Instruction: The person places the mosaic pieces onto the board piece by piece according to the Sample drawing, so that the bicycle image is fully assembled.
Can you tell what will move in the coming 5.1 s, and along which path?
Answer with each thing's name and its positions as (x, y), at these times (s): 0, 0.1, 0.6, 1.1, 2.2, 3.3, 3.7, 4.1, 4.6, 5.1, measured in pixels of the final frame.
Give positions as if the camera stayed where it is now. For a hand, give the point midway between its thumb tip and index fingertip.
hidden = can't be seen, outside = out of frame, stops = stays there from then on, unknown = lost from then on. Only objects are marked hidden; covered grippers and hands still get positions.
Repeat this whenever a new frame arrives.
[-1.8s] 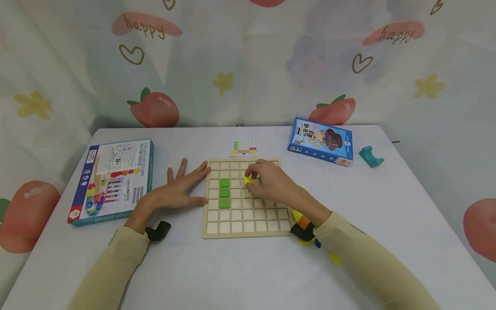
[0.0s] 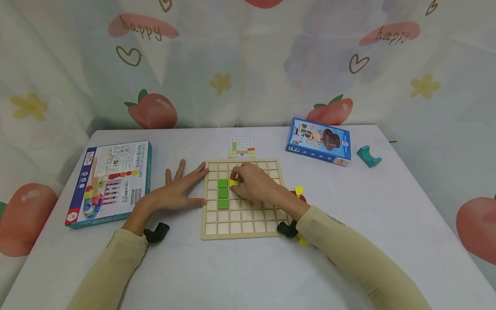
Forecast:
right hand: (240, 184) (240, 184) (239, 184) (246, 182) (299, 183) (321, 210) stops

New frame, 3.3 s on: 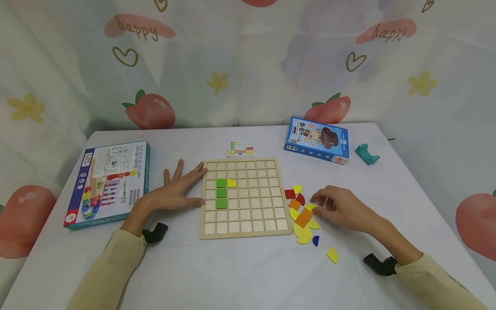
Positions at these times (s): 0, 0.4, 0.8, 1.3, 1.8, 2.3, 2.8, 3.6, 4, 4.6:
yellow quarter-circle mosaic piece: (311, 208) (311, 207) (311, 206) (312, 206) (312, 205) (312, 205) (305, 200) (269, 204) (254, 208) (239, 208)
right hand: (319, 208) (320, 208) (322, 207) (323, 207) (322, 207) (322, 206) (316, 201) (280, 206) (266, 209) (251, 209)

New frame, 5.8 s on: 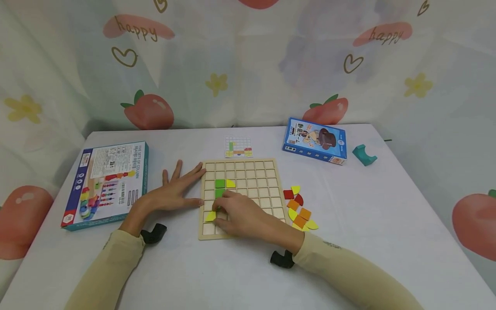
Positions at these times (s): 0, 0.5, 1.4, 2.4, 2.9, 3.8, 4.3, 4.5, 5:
right hand: (222, 218) (221, 218) (221, 218) (232, 218) (262, 205) (302, 189) (302, 191) (302, 190) (303, 187)

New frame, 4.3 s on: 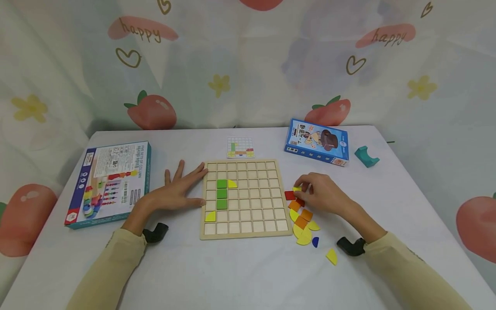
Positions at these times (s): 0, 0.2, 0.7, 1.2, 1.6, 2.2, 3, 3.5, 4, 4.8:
yellow quarter-circle mosaic piece: (297, 189) (297, 188) (298, 185) (298, 187) (299, 184) (297, 184) (298, 185) (294, 185) (279, 192) (251, 205)
right hand: (303, 192) (304, 192) (304, 188) (307, 186) (306, 187) (304, 187) (305, 187) (302, 188) (287, 194) (258, 208)

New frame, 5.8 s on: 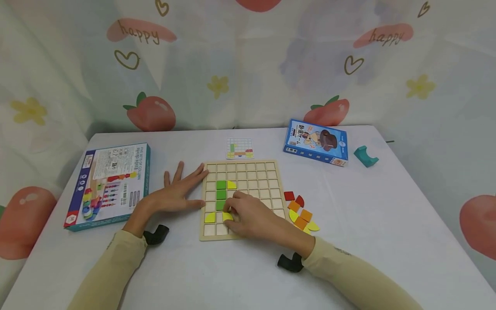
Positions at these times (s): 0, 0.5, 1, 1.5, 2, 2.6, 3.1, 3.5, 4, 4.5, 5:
right hand: (234, 219) (229, 219) (228, 219) (228, 219) (229, 218) (254, 213) (283, 210) (303, 211) (316, 217) (321, 225) (321, 228)

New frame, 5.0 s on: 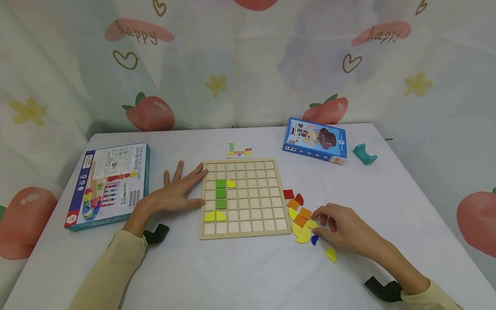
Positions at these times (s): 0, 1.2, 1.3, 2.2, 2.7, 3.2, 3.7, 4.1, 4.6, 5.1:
yellow quarter-circle mosaic piece: (312, 224) (314, 224) (314, 224) (316, 224) (311, 224) (295, 223) (280, 224) (268, 225) (251, 227) (233, 228)
right hand: (320, 226) (324, 226) (323, 226) (325, 228) (321, 227) (308, 227) (292, 226) (281, 227) (264, 229) (245, 230)

